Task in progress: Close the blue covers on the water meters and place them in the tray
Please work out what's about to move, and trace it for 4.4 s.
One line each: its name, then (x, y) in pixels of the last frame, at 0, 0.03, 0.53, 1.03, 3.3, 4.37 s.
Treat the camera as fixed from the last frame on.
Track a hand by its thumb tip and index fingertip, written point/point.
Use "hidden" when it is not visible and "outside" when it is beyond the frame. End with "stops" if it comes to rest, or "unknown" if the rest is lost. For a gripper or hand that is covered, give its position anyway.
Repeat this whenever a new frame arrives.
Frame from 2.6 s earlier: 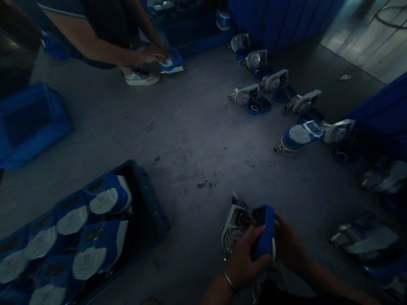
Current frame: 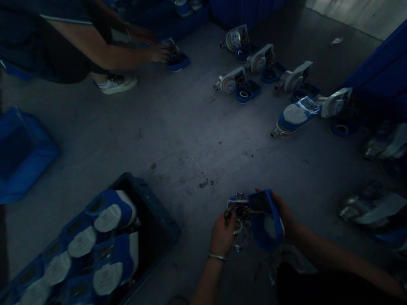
water meter with blue cover: (251, 220) (251, 221) (251, 223) (241, 227) hidden (91, 296)
water meter with blue cover: (114, 267) (114, 267) (114, 267) (114, 267) (114, 267) (108, 289)
left hand: (234, 214)/(234, 215) (234, 214)/(236, 215) (231, 213)/(227, 219) (221, 216)/(225, 205) unknown
right hand: (271, 192)/(257, 191) (272, 192)/(257, 191) (268, 196)/(257, 192) (245, 216)/(252, 202) unknown

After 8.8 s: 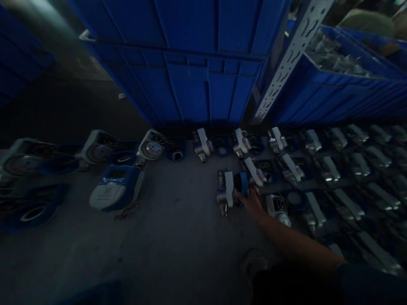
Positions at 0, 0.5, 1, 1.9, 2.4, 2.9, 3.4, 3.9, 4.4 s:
water meter with blue cover: (231, 188) (226, 192) (194, 257) outside outside outside outside outside outside

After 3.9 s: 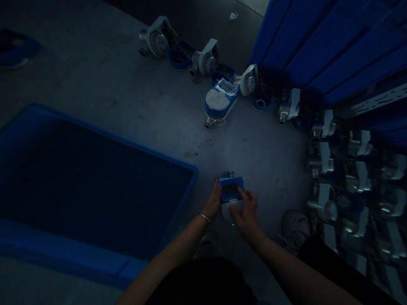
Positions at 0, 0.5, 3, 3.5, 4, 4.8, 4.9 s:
water meter with blue cover: (231, 197) (234, 208) hidden hidden hidden hidden hidden
left hand: (219, 185)/(220, 179) (228, 199)/(224, 189) (311, 218)/(307, 223) (324, 213)/(319, 219) (314, 207)/(308, 211) (304, 216)/(296, 220) (305, 215)/(297, 219)
right hand: (232, 207)/(242, 190) (239, 206)/(234, 198) (330, 219)/(325, 227) (361, 197)/(356, 196) (323, 221)/(324, 228) (335, 222)/(337, 231) (334, 222)/(336, 231)

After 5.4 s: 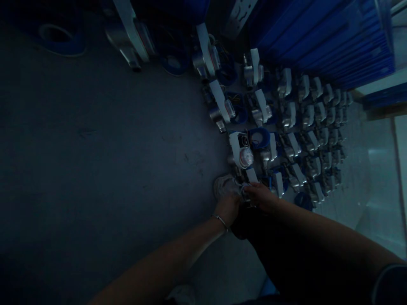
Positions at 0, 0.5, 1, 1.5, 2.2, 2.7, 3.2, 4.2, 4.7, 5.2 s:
left hand: (242, 199)/(243, 203) (246, 206)/(248, 209) (240, 199)/(239, 190) (239, 208)/(246, 206) (235, 205)/(237, 205) (235, 222)/(232, 220) (233, 201)/(233, 203) (225, 195)/(224, 194) (298, 224)/(281, 225) (276, 182)/(267, 181)
right hand: (243, 189)/(248, 190) (239, 177)/(240, 184) (249, 202)/(246, 194) (249, 208)/(245, 209) (245, 203)/(243, 205) (246, 204)/(245, 204) (246, 203)/(245, 202) (250, 208)/(247, 198) (278, 233)/(276, 235) unknown

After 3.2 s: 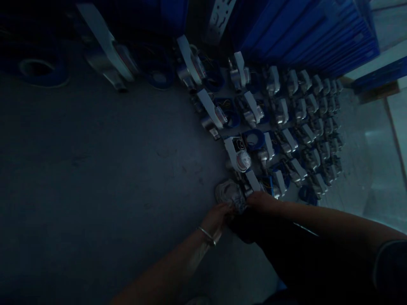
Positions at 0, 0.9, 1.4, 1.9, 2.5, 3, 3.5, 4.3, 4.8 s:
water meter with blue cover: (257, 184) (257, 184) (257, 184) (261, 181) (242, 203) (254, 203) (253, 205) (254, 204) (265, 198)
left hand: (235, 209)/(236, 211) (227, 204)/(226, 202) (300, 225)/(285, 228) (276, 183)/(267, 182) (245, 207)/(229, 202) (273, 206)/(266, 200) (251, 201)/(245, 196) (243, 195)/(241, 200) (274, 213)/(275, 215)
right hand: (249, 207)/(248, 206) (253, 212)/(249, 202) (283, 235)/(282, 236) unknown

